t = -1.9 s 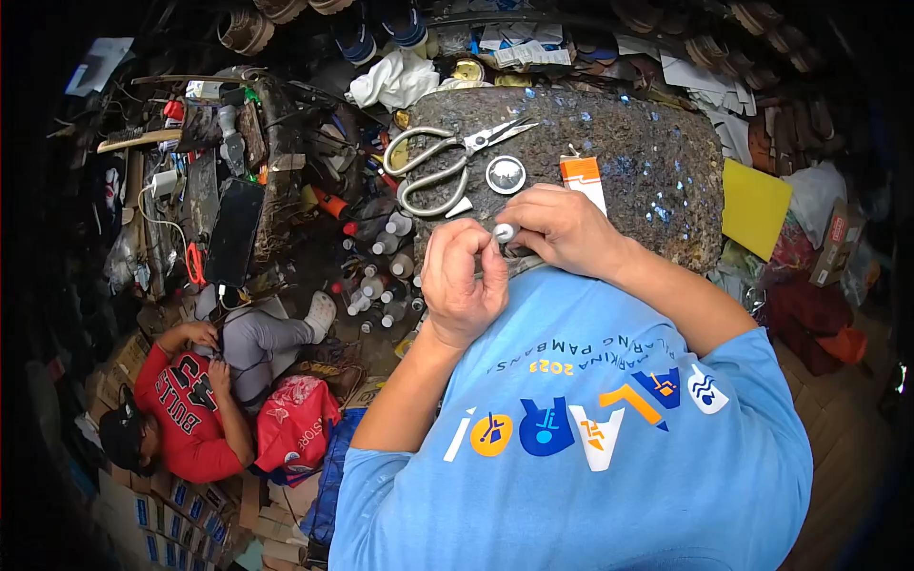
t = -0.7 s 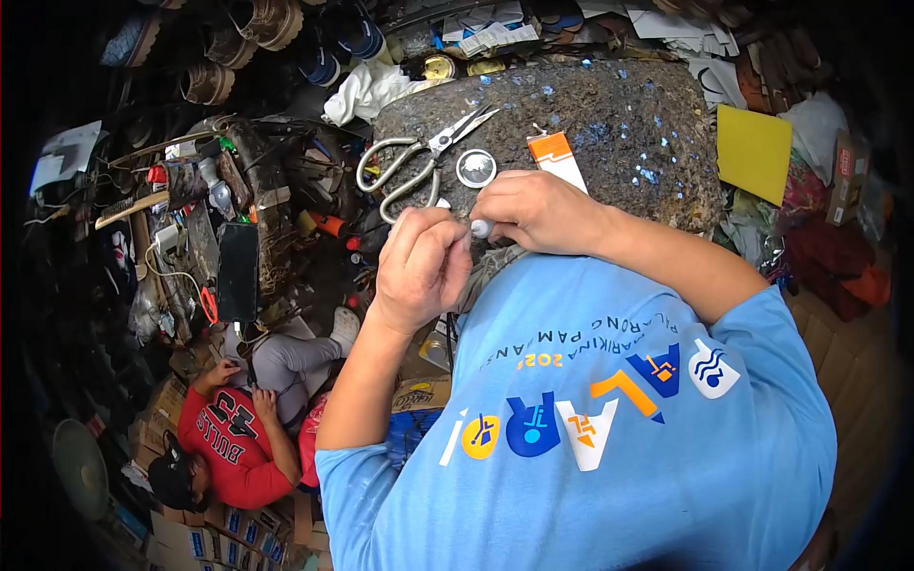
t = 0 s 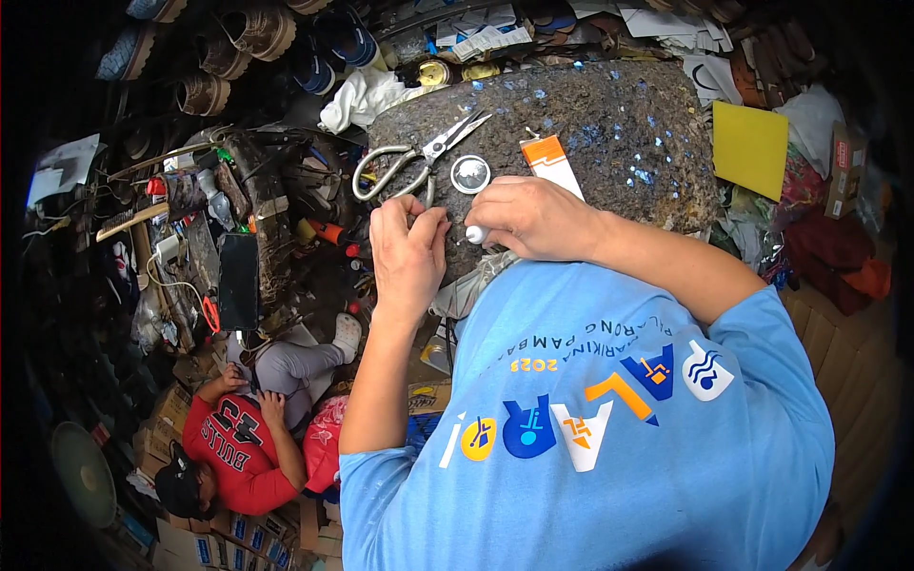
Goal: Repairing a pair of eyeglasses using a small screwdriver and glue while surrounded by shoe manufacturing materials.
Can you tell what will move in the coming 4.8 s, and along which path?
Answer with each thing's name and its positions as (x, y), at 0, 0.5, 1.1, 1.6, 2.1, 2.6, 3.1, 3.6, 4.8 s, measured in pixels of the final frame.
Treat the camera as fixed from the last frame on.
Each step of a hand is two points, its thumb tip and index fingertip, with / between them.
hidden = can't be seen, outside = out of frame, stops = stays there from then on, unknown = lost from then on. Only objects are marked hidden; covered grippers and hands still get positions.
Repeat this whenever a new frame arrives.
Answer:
left hand: (443, 226)/(440, 210) (418, 255)/(410, 242) (460, 252)/(460, 239) (458, 246)/(462, 237) (457, 245)/(468, 235) (452, 246)/(462, 237) (455, 246)/(463, 240) (454, 247)/(463, 242) (448, 232)/(436, 230)
right hand: (492, 242)/(476, 225) (489, 243)/(475, 224) (476, 241)/(481, 229) (478, 235)/(483, 233) stops

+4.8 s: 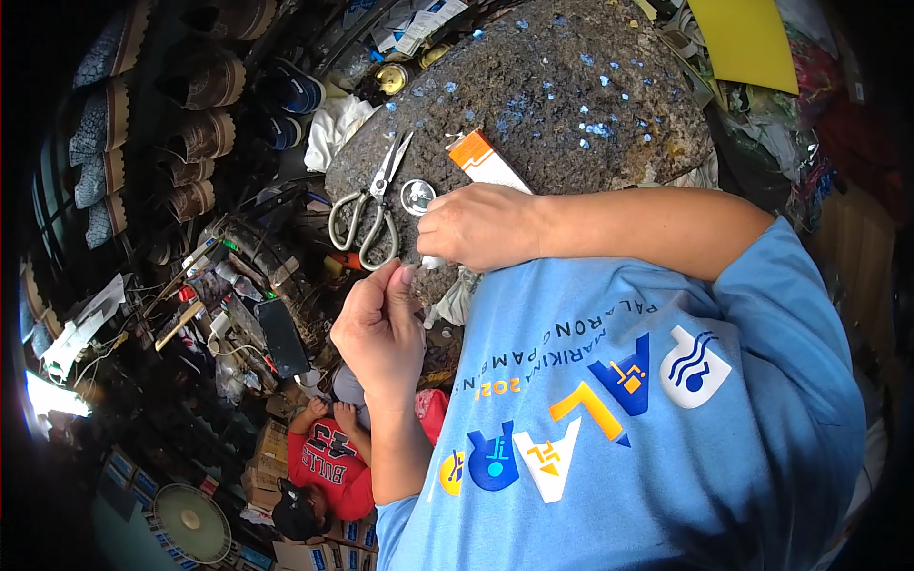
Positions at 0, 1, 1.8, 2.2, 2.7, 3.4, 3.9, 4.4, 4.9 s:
small white conical cap: hidden (393, 312) (409, 273) (397, 279) (381, 296) (382, 290) (377, 294) (387, 295) (386, 300)
left hand: (403, 270)/(397, 267) (369, 311)/(377, 281) (400, 282)/(393, 264) (388, 289)/(377, 267) (373, 310)/(342, 270) (378, 304)/(345, 265) (366, 308)/(341, 274) (376, 303)/(350, 264) (376, 313)/(339, 271)
right hand: (445, 250)/(445, 248) (459, 260)/(441, 248) (466, 261)/(435, 239) (443, 270)/(428, 257) (411, 306)/(402, 301) (419, 306)/(391, 299) (429, 277)/(426, 269) (404, 296)/(399, 285) (394, 297)/(396, 280)

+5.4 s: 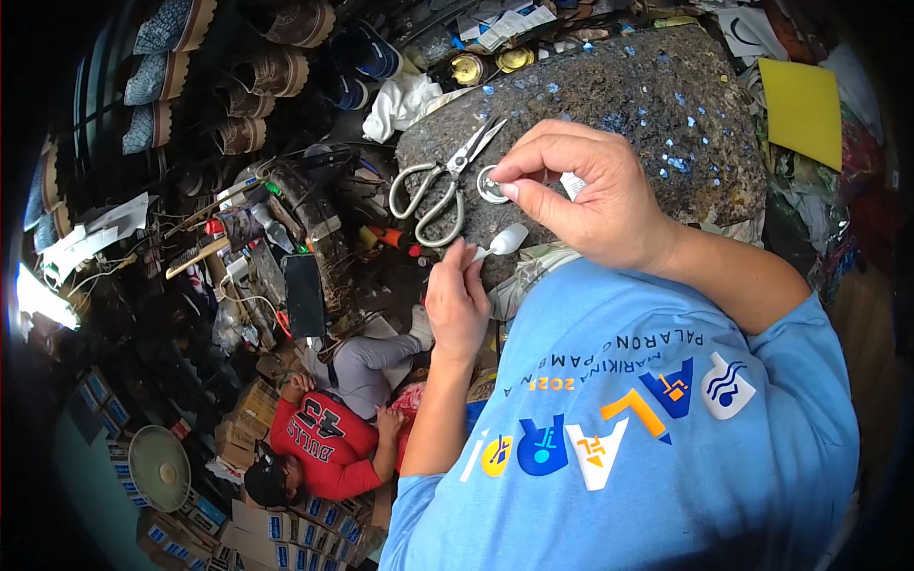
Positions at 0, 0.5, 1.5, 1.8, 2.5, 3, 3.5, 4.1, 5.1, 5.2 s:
metal scissors with gray handles: (448, 171) (448, 171) (448, 171) (448, 171) (443, 178) (469, 250) (473, 239) (483, 243) (476, 267) (475, 266)
small white conical cap: (478, 254) (447, 263) (510, 230) (556, 145) (580, 118) (580, 115) (584, 117) (583, 121) hidden hidden
left hand: (463, 267)/(450, 243) (446, 274)/(429, 262) (444, 230)/(429, 194) (418, 229)/(417, 194) (418, 228)/(413, 173) (440, 313)/(450, 241) (448, 311)/(449, 234) (455, 308)/(462, 235) (468, 319)/(459, 264) (470, 319)/(462, 263)
right hand: (519, 186)/(508, 176) (518, 218)/(510, 208) (510, 237)/(504, 219) (556, 158)/(561, 132) (575, 130)/(585, 111) (583, 123)/(586, 104) (582, 123)/(590, 104) (586, 126)/(590, 107) (571, 135)/(554, 140) (570, 139)/(559, 146)

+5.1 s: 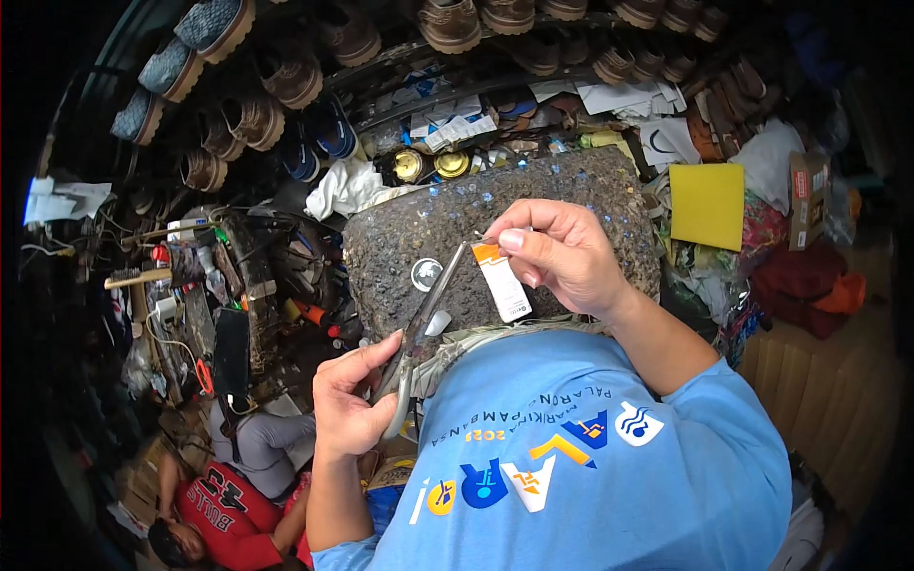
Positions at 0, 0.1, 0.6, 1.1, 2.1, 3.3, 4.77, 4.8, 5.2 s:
metal scissors with gray handles: (414, 338) (414, 338) (499, 307) (565, 268) (564, 273) (567, 284) (559, 286) stops
thin metal pin: (481, 236) (484, 236) (546, 223) hidden hidden hidden hidden hidden hidden
left hand: (398, 389)/(394, 338) (399, 389)/(397, 337) (506, 374)/(488, 278) (556, 334)/(544, 237) (549, 328)/(549, 247) (542, 338)/(549, 256) (532, 348)/(542, 260) (532, 347)/(541, 260) (534, 338)/(535, 263)
right hand: (506, 236)/(491, 239) (504, 240)/(495, 244) (562, 222)/(553, 225) (594, 217)/(585, 222) (586, 225)/(585, 223) (607, 237)/(599, 232) (588, 242)/(589, 233) stops

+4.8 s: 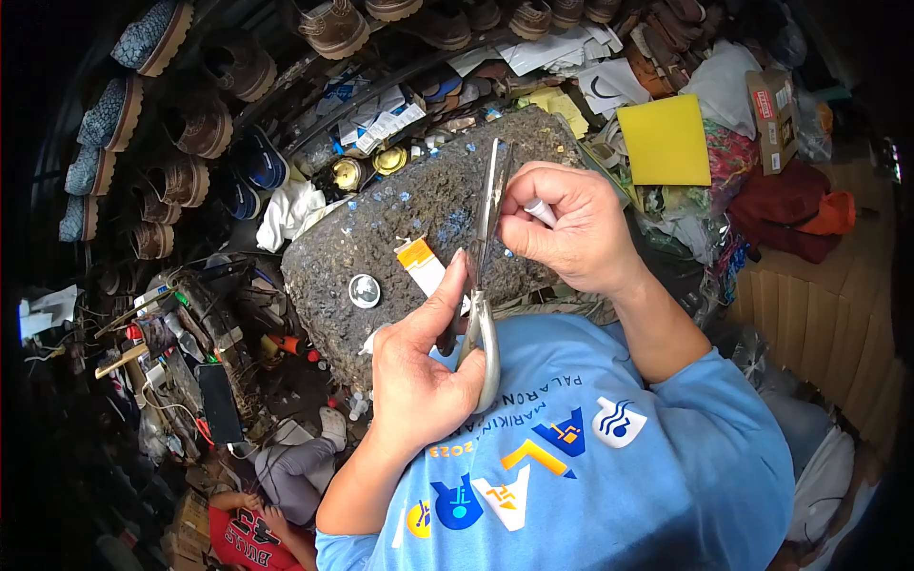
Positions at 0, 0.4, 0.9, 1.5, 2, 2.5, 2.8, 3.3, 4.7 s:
metal scissors with gray handles: (477, 284) (474, 287) (478, 286) (483, 286) (482, 290) (481, 286) (475, 291) (467, 295) (429, 291)
left hand: (471, 350)/(459, 257) (472, 340)/(454, 261) (471, 339)/(454, 258) (480, 354)/(466, 261) (477, 350)/(459, 260) (483, 356)/(458, 259) (470, 359)/(455, 259) (452, 365)/(448, 272) (390, 363)/(409, 278)
right hand: (499, 228)/(502, 217) (498, 231)/(502, 221) (500, 234)/(503, 223) (506, 220)/(493, 218) (509, 223)/(497, 218) (507, 225)/(496, 212) (508, 226)/(499, 209) (498, 246)/(487, 236) (503, 264)/(485, 251)

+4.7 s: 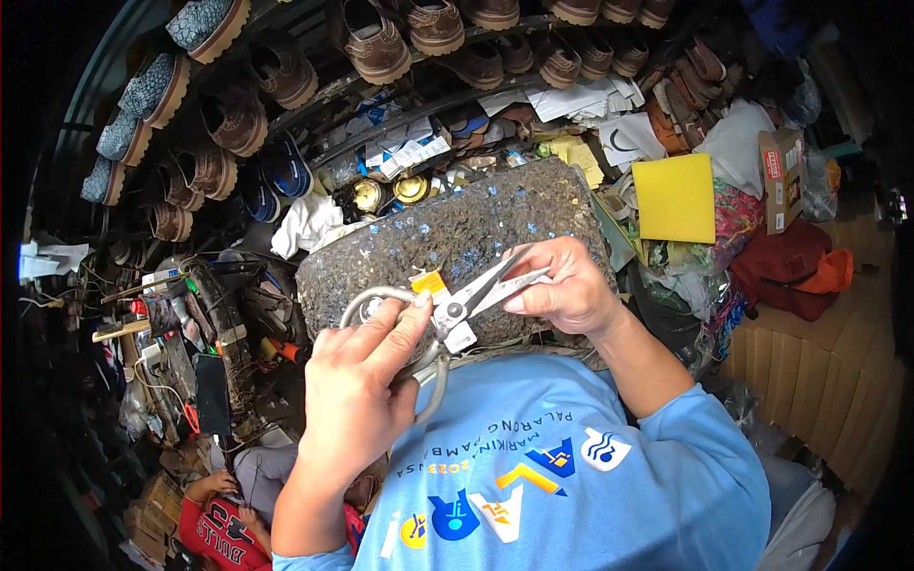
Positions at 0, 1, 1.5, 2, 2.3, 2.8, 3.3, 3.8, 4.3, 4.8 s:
metal scissors with gray handles: (441, 320) (480, 324) (142, 330) hidden hidden hidden (132, 331) stops
left hand: (394, 381)/(424, 306) (455, 384)/(459, 309) (169, 372)/(146, 342) (117, 348)/(112, 334) (123, 313)/(118, 301) (124, 307)/(121, 305) (360, 357)/(346, 348) (332, 376)/(335, 382) (363, 372)/(361, 378) (361, 370)/(359, 375)
right hand: (511, 304)/(495, 290) (509, 288)/(506, 278) (545, 256)/(553, 255) (468, 288)/(477, 285) (430, 322)/(433, 317) (377, 320)/(378, 317) (369, 339)/(371, 345) (400, 377)/(387, 357) (408, 365)/(395, 346) (404, 362)/(394, 348)

